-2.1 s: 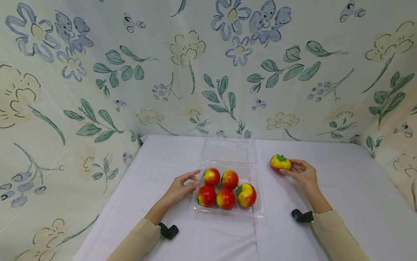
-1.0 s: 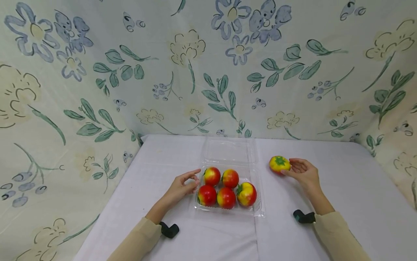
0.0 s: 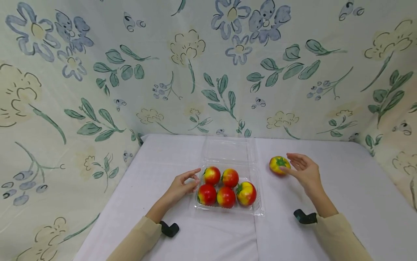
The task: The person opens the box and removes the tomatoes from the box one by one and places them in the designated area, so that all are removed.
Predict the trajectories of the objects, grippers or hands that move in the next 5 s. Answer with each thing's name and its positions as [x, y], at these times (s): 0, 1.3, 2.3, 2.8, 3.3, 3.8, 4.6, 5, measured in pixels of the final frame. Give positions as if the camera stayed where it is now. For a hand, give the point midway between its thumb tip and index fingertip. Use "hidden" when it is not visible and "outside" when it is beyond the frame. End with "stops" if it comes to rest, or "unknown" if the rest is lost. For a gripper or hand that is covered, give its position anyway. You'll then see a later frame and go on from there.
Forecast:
right hand: [289, 160] [264, 176] [253, 186] [251, 190] stops

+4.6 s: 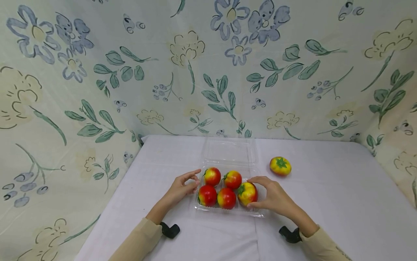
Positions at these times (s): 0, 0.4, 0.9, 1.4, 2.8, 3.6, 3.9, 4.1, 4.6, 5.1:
red and yellow tomato: [248, 194] [248, 193] [249, 191] [249, 191] [253, 187] [258, 182] [262, 181] [264, 180] [269, 179] [273, 179]
right hand: [251, 195] [251, 194] [252, 192] [253, 191] [258, 187] [264, 182] [268, 181] [271, 180] [276, 180] [280, 179]

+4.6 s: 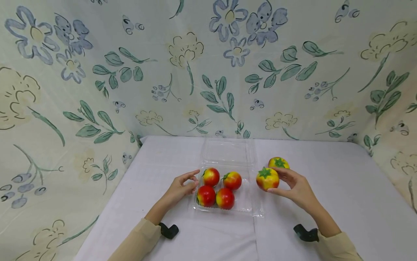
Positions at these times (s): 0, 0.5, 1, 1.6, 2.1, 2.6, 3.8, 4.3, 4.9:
red and yellow tomato: [267, 179] [271, 179] [275, 178] [281, 175] [287, 172] [291, 171] [298, 169] [300, 169] [302, 168]
right hand: [275, 180] [279, 179] [283, 179] [289, 175] [295, 172] [299, 170] [307, 168] [309, 167] [312, 167]

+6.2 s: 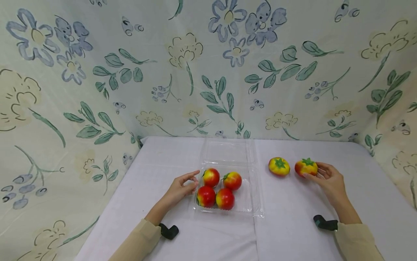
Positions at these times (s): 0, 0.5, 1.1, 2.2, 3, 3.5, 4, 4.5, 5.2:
right hand: [315, 167] [317, 167] [319, 168] [316, 169] [318, 169] [319, 169] [322, 166] [318, 162] [300, 163]

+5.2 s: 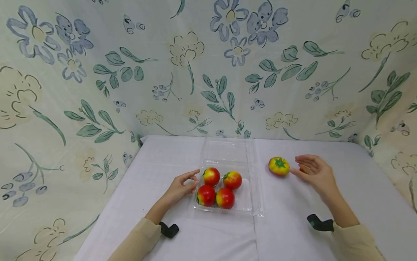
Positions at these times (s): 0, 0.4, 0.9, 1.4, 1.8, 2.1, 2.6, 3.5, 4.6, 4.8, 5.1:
right hand: [300, 163] [292, 165] [282, 168] [267, 169] [260, 172] [255, 174] [248, 178] [239, 179] stops

